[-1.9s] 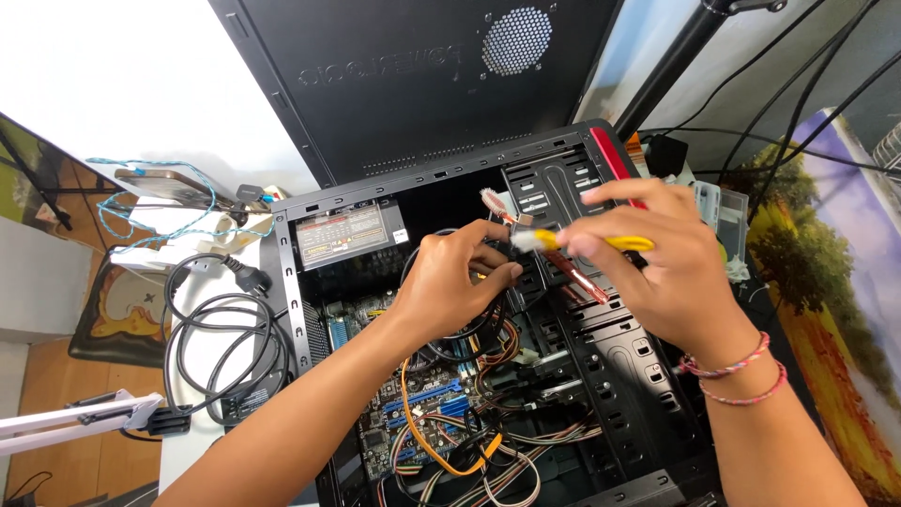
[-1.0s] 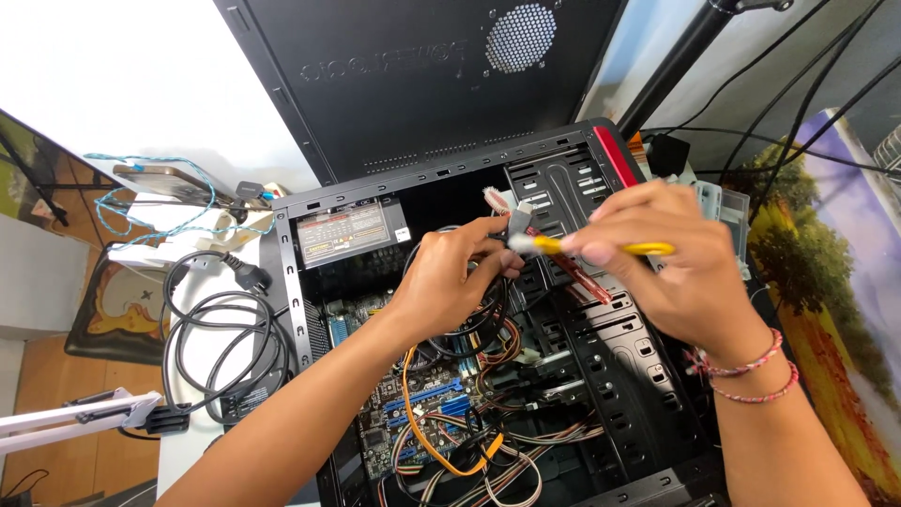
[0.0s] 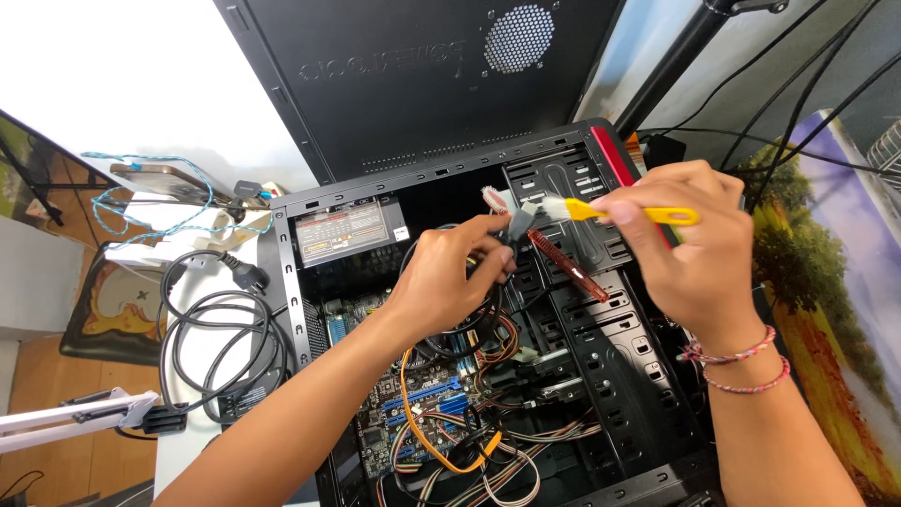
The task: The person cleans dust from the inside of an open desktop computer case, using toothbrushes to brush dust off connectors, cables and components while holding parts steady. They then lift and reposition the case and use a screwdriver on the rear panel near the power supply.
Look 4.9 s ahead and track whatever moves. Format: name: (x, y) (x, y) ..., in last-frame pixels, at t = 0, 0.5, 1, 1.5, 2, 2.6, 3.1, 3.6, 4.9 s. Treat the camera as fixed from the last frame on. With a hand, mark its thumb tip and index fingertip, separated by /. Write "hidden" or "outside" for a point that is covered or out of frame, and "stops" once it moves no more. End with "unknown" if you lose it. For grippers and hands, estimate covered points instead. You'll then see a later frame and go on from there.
yellow-handled brush: (598, 211) (592, 226) (593, 224) (614, 222) (622, 219) (585, 253) (583, 243) (602, 237) (546, 230)
coiled black HDMI cable: (490, 293) (495, 309) (497, 309) (498, 310) (499, 309) (501, 312) (490, 298) (473, 292) (470, 291)
left hand: (504, 253)/(511, 217) (516, 279)/(518, 242) (516, 272)/(517, 239) (518, 274)/(519, 238) (520, 273)/(523, 237) (532, 287)/(529, 248) (518, 255)/(529, 236) (485, 231)/(496, 232) (480, 225)/(489, 227)
right hand: (611, 204)/(606, 206) (600, 218)/(593, 226) (599, 218)/(591, 219) (629, 198)/(610, 211) (636, 194)/(617, 210) (550, 274)/(545, 238) (555, 250)/(569, 244) (648, 198)/(602, 219) (564, 235)/(548, 224)

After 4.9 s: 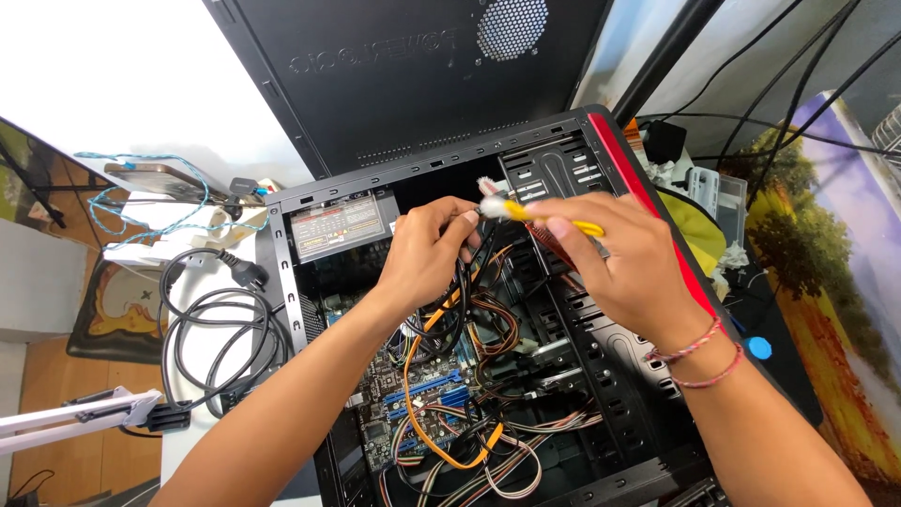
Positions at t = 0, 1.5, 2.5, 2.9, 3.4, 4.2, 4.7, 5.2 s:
yellow-handled brush: (535, 217) (556, 202) (566, 194) (549, 212) (546, 222) (581, 174) (587, 177) (578, 180)
right hand: (553, 222)/(537, 211) (573, 207)/(559, 193) (582, 192)/(562, 182) (567, 211)/(549, 202) (551, 229)/(538, 210) (624, 166)/(593, 168) (615, 167)/(590, 169) (608, 176)/(584, 170)

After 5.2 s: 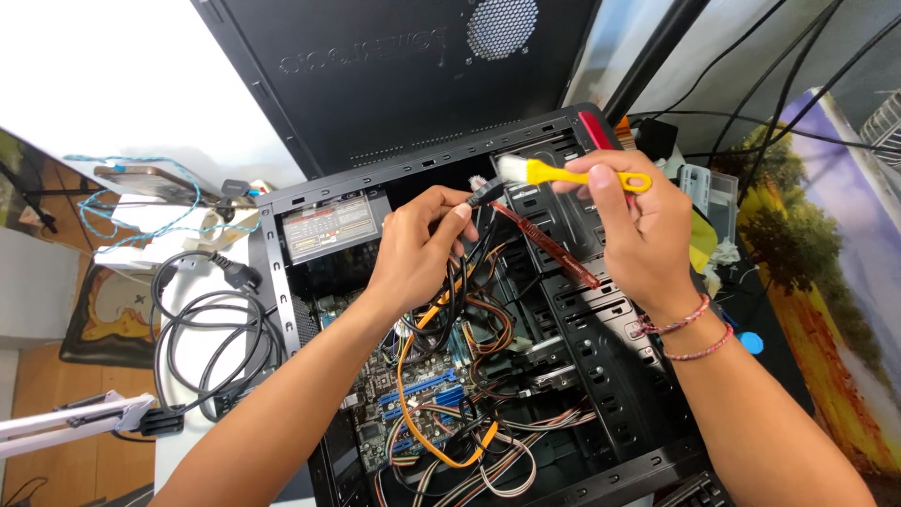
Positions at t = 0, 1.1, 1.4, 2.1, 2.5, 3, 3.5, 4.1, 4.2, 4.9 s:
yellow-handled brush: (570, 176) (596, 188) (586, 177) (542, 195) stops
red toothbrush: (539, 238) (539, 238) (539, 238) (529, 227) (547, 179) (535, 226) (525, 222) (522, 233) (525, 235) (523, 246)
coiled black HDMI cable: (458, 279) (478, 277) (472, 283) (473, 275) (468, 276) (466, 279) (470, 286) stops
left hand: (463, 208)/(474, 212) (490, 234)/(488, 224) (486, 225)/(482, 211) (458, 264)/(505, 202) (472, 268)/(504, 217) (475, 263)/(497, 201) (487, 262)/(497, 198) (490, 266)/(499, 205) stops
right hand: (599, 171)/(575, 166) (620, 167)/(603, 177) (592, 181)/(583, 164) (528, 239)/(536, 225) (566, 199)/(570, 196) (550, 231)/(556, 223) (543, 226)/(545, 219) (539, 237)/(547, 234) (540, 243)/(541, 234) (537, 251)/(537, 242)

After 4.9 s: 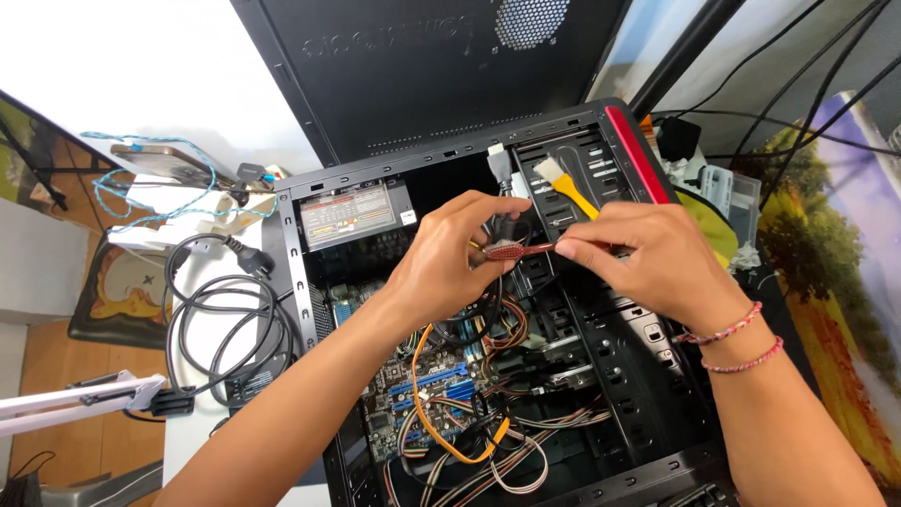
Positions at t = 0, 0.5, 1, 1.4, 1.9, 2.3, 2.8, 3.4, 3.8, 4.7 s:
red toothbrush: (552, 246) (557, 238) (558, 233) (562, 222) (559, 226) (572, 234) (578, 228) (569, 241) (563, 243) (573, 252)
coiled black HDMI cable: (493, 290) (497, 285) (496, 278) (492, 269) (494, 269) (495, 268) (498, 277) stops
left hand: (510, 263)/(526, 205) (507, 259)/(526, 197) (506, 249)/(526, 180) (501, 243)/(519, 171) (504, 239)/(516, 173) (500, 237)/(521, 179) (512, 248)/(539, 194) (516, 251)/(549, 199) (516, 264)/(551, 209) (515, 251)/(546, 198)
right hand: (566, 252)/(566, 242) (571, 242)/(571, 228) (571, 236)/(571, 224) (577, 230)/(574, 221) (573, 231)/(572, 227) (585, 253)/(569, 234) (585, 240)/(577, 224) (577, 248)/(573, 236) (577, 255)/(569, 242) (581, 264)/(569, 250)

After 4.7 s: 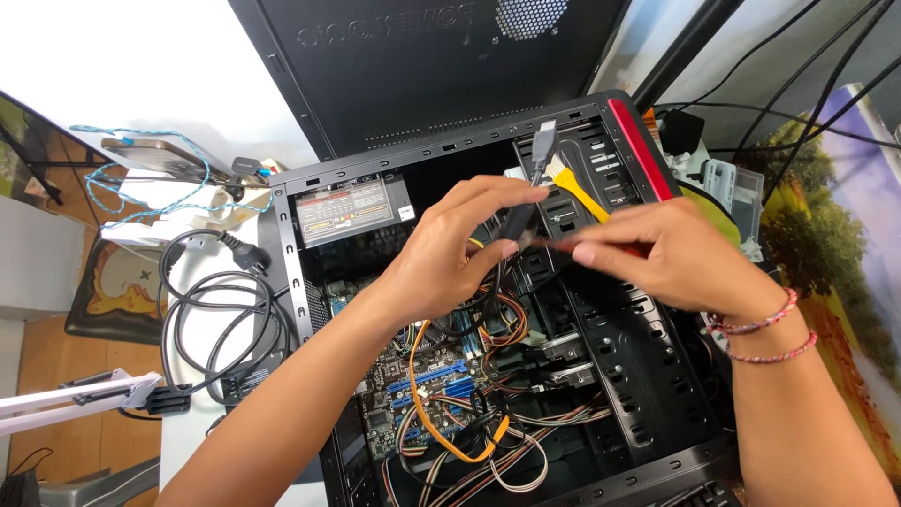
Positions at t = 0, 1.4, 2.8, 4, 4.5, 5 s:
red toothbrush: (574, 246) (588, 236) (561, 195) (558, 223) (584, 186) (608, 167)
left hand: (514, 245)/(546, 191) (509, 242)/(537, 188) (502, 232)/(504, 166) (505, 242)/(519, 186) (500, 236)/(512, 183) (505, 242)/(521, 188)
right hand: (582, 259)/(570, 244) (596, 249)/(590, 236) (579, 207)/(575, 191) (580, 230)/(567, 217) (608, 197)/(602, 187) (622, 193)/(623, 168)

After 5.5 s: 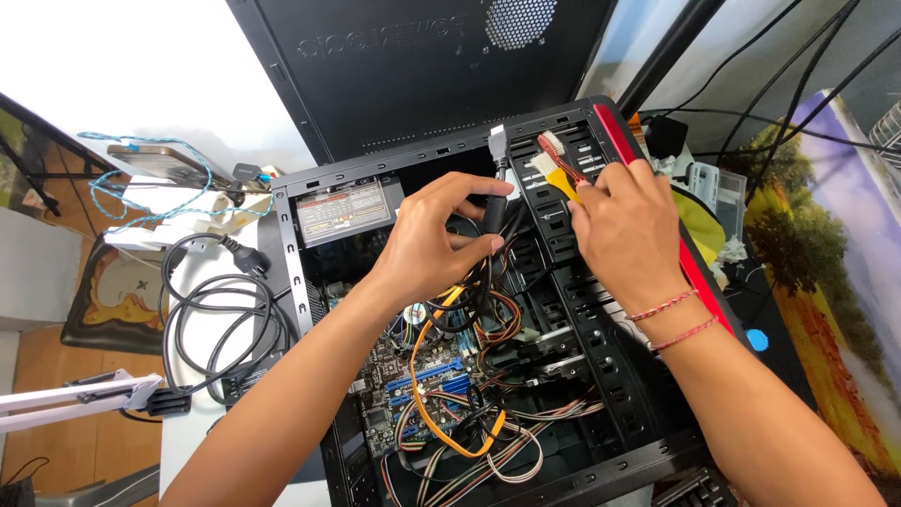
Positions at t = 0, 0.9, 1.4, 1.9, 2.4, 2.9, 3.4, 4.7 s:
yellow-handled brush: (566, 189) (545, 189) (514, 197) (502, 201) (511, 211) (536, 209) (558, 209) (571, 196)
left hand: (499, 241)/(512, 187) (498, 243)/(504, 188) (508, 255)/(512, 200) (510, 256)/(514, 202) (506, 254)/(513, 203) (508, 254)/(518, 200) (502, 250)/(510, 190) (500, 241)/(500, 185)
right hand: (571, 208)/(577, 193) (579, 190)/(592, 185) (544, 226)/(546, 216) (530, 233)/(525, 218) (544, 234)/(536, 222) (549, 232)/(542, 217) (569, 219)/(562, 212) (605, 181)/(569, 187)

